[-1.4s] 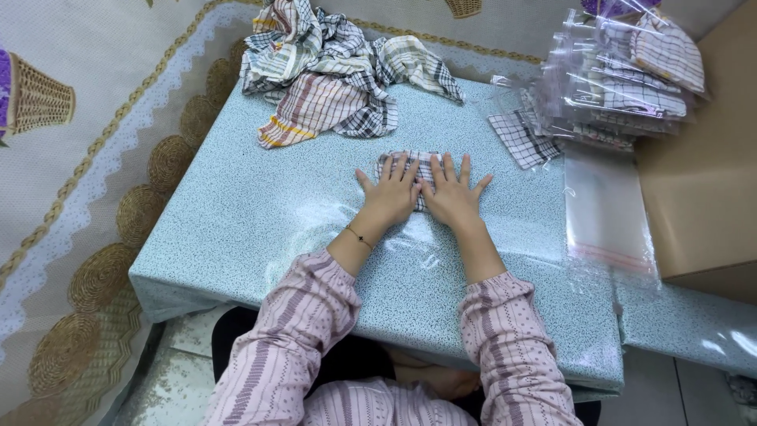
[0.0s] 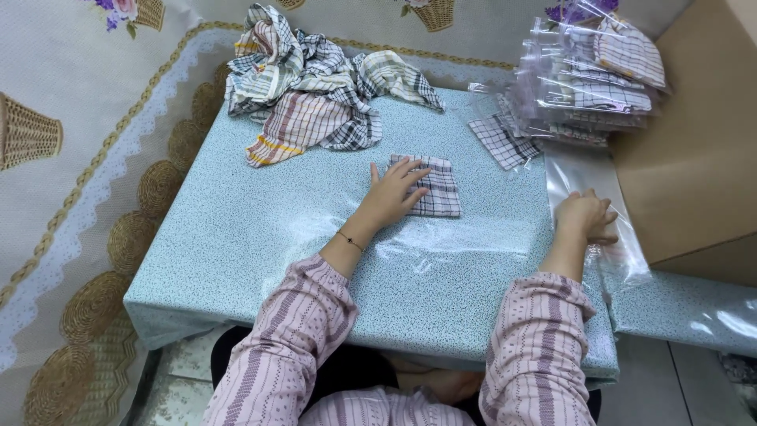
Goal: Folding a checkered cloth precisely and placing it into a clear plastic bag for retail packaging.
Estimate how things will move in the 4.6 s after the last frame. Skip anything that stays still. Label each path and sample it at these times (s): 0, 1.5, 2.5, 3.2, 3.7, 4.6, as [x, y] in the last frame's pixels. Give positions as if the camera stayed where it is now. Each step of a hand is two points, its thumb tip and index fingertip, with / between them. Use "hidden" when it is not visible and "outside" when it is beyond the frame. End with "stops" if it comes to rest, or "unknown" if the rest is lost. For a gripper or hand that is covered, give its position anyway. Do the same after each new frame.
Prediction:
clear plastic bag: [589, 201] [594, 202] [648, 196] [385, 154] [373, 151] [378, 171]
stack of empty clear plastic bags: [591, 211] [591, 211] [579, 208] [557, 217] [549, 205] [550, 210]
left hand: [430, 187]/[432, 170] [422, 186]/[428, 171] [416, 178]/[423, 167] [371, 146]/[366, 147] [349, 150]/[349, 146] [366, 154]/[359, 150]
right hand: [576, 195]/[587, 193] [619, 247]/[604, 254] [688, 188]/[685, 188] [406, 173]/[413, 152] [496, 168]/[503, 158] [391, 182]/[393, 162]

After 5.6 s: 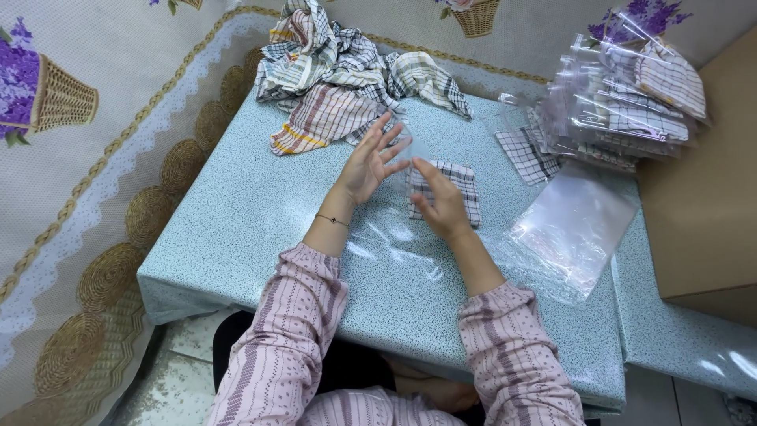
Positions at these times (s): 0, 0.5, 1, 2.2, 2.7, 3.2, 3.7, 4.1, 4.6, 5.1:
folded white and black checkered cloth: [447, 192] [447, 192] [447, 192] [438, 178] [430, 184] [442, 177] [439, 184] [427, 190] [426, 189] [435, 184]
clear plastic bag: [400, 148] [398, 135] [414, 164] [355, 178] [351, 177] [359, 179] [359, 176] [379, 154] [379, 151] [409, 151]
left hand: [380, 128]/[390, 114] [384, 133]/[355, 108] [375, 151]/[372, 147] [419, 189]/[425, 153] [417, 177]/[416, 172] [404, 188]/[386, 177] [396, 175]/[389, 178] [405, 166]/[400, 171] [415, 179]/[414, 172] [432, 173]/[441, 158]
right hand: [411, 195]/[412, 161] [457, 166]/[451, 153] [463, 165]/[462, 153] [446, 183]/[442, 180] [436, 177]/[453, 171] [445, 177]/[451, 173] [445, 187]/[448, 178] [432, 194]/[434, 183] [431, 193]/[434, 183] [425, 185]/[434, 180]

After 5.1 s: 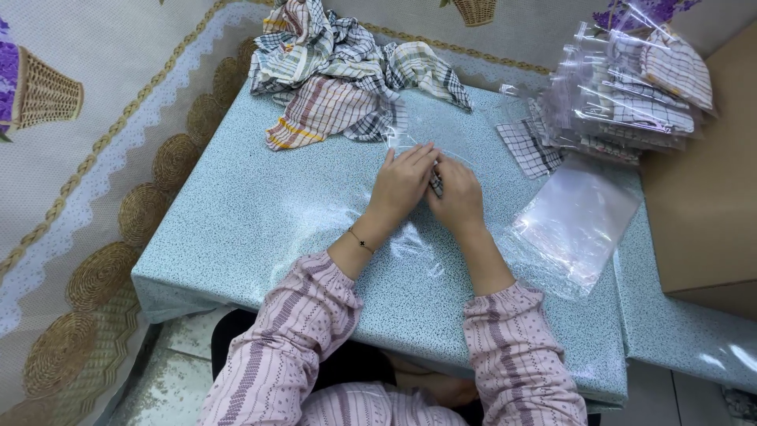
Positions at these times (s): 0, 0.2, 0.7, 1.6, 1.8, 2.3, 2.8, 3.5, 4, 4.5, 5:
folded white and black checkered cloth: [435, 180] [434, 175] [424, 180] [432, 191] [438, 197] [437, 198] [446, 188] [442, 197] [445, 191] [442, 189] [448, 180]
clear plastic bag: [408, 144] [403, 155] [401, 153] [403, 134] [414, 134] [425, 143] [425, 152] [444, 142] [447, 159] [449, 165] [449, 166]
left hand: [432, 167]/[440, 151] [426, 169]/[434, 157] [422, 169]/[430, 160] [417, 163]/[425, 154] [421, 166]/[431, 158] [425, 168]/[433, 160] [423, 171]/[433, 169] [434, 176]/[446, 174] [421, 185]/[422, 160] [417, 184]/[421, 168] [415, 185]/[419, 170]
right hand: [424, 179]/[433, 174] [433, 182]/[444, 177] [424, 187]/[430, 182] [443, 175]/[449, 170] [450, 176]/[443, 174] [448, 195]/[448, 181] [422, 201]/[417, 197] [417, 196]/[415, 177] [419, 193]/[431, 169] [421, 189]/[451, 171] [419, 182]/[432, 161]

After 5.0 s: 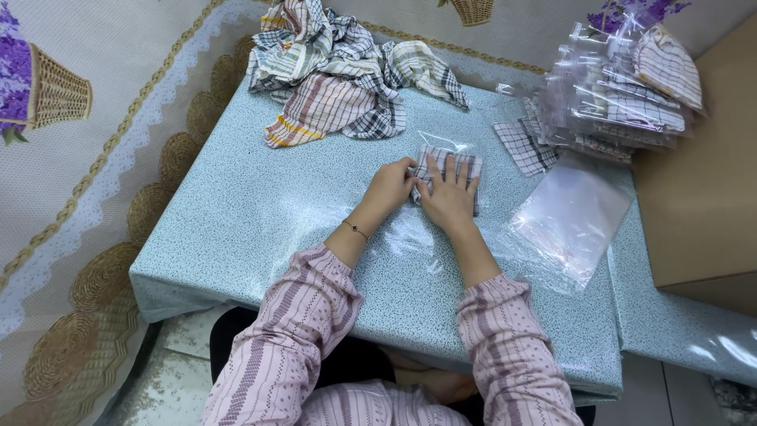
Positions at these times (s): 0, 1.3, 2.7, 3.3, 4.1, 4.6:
folded white and black checkered cloth: [447, 178] [431, 144] [420, 161] [433, 205] [440, 219] [439, 198]
clear plastic bag: [447, 163] [429, 149] [422, 167] [440, 195] [439, 214] [442, 193]
left hand: [414, 182]/[418, 168] [413, 149]/[409, 145] [411, 163]/[405, 148] [432, 173]/[436, 157] [421, 170]/[411, 179] [419, 157]/[416, 141]
right hand: [419, 179]/[430, 159] [408, 154]/[405, 136] [419, 208]/[410, 202] [436, 178]/[431, 159] [459, 168]/[451, 151] [520, 150]/[517, 143]

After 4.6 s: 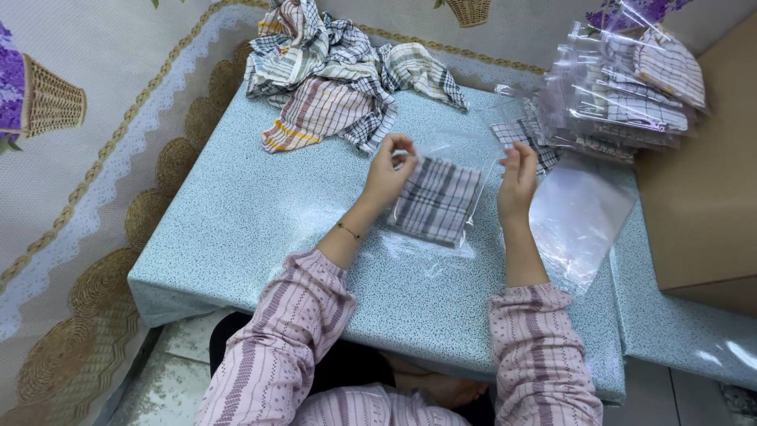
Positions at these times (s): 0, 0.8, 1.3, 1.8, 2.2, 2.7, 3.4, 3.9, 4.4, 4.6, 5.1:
folded white and black checkered cloth: [435, 201] [431, 165] [482, 130] [663, 49] [667, 58] [676, 72] stops
clear plastic bag: [438, 196] [434, 151] [489, 119] [652, 41] [652, 49] [660, 60] stops
white cloth with dark checks and border stripes: [373, 121] [373, 121] [373, 121] [373, 121] [373, 121] [373, 121] [375, 112] [403, 123] [442, 130] [474, 158] [439, 154]
left hand: [415, 161]/[412, 144] [407, 140]/[410, 136] [401, 149]/[391, 130] [410, 173]/[394, 151] [408, 173]/[393, 151] [399, 163]/[398, 154] [381, 149]/[381, 148] [413, 159]/[412, 143] [379, 138]/[354, 117] [369, 123]/[344, 102] [448, 182]/[455, 160]
right hand: [517, 152]/[513, 145] [472, 165]/[467, 156] [506, 150]/[505, 146] [672, 100]/[664, 88] [672, 92]/[688, 55] [435, 164]/[429, 153] [444, 155]/[443, 149] [443, 146]/[439, 148] [544, 150]/[538, 152] [578, 164]/[585, 162] [452, 169]/[451, 164]

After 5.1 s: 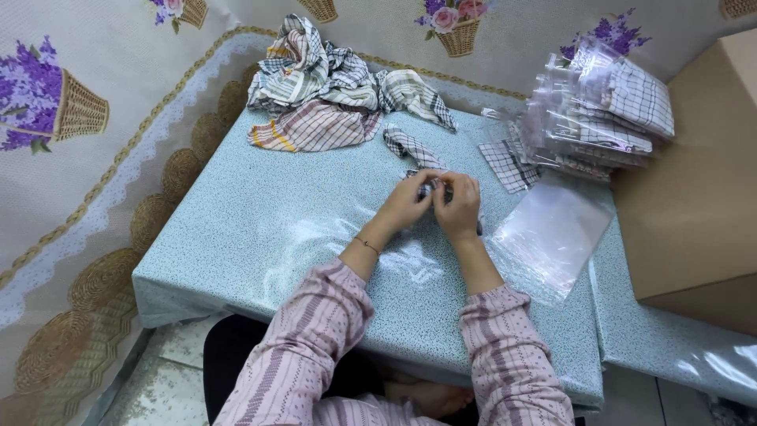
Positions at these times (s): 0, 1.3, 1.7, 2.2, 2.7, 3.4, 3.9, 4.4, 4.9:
white cloth with dark checks and border stripes: [428, 172] [454, 195] [453, 84] [425, 168] [418, 191] [413, 203] [409, 215] [412, 215] [412, 226]
left hand: [437, 198]/[444, 178] [395, 181]/[398, 173] [379, 58]/[380, 51] [380, 190]/[381, 180] [361, 171]/[361, 187] [374, 172]/[367, 157] [367, 171]/[357, 168] [364, 171]/[368, 174] [378, 191]/[379, 188]
right hand: [441, 186]/[440, 182] [527, 160]/[527, 147] [606, 94]/[596, 87] [482, 191]/[482, 184] [465, 226]/[470, 221] [464, 190]/[460, 177] [454, 182]/[467, 180] [485, 182]/[491, 171] [472, 186]/[472, 185]

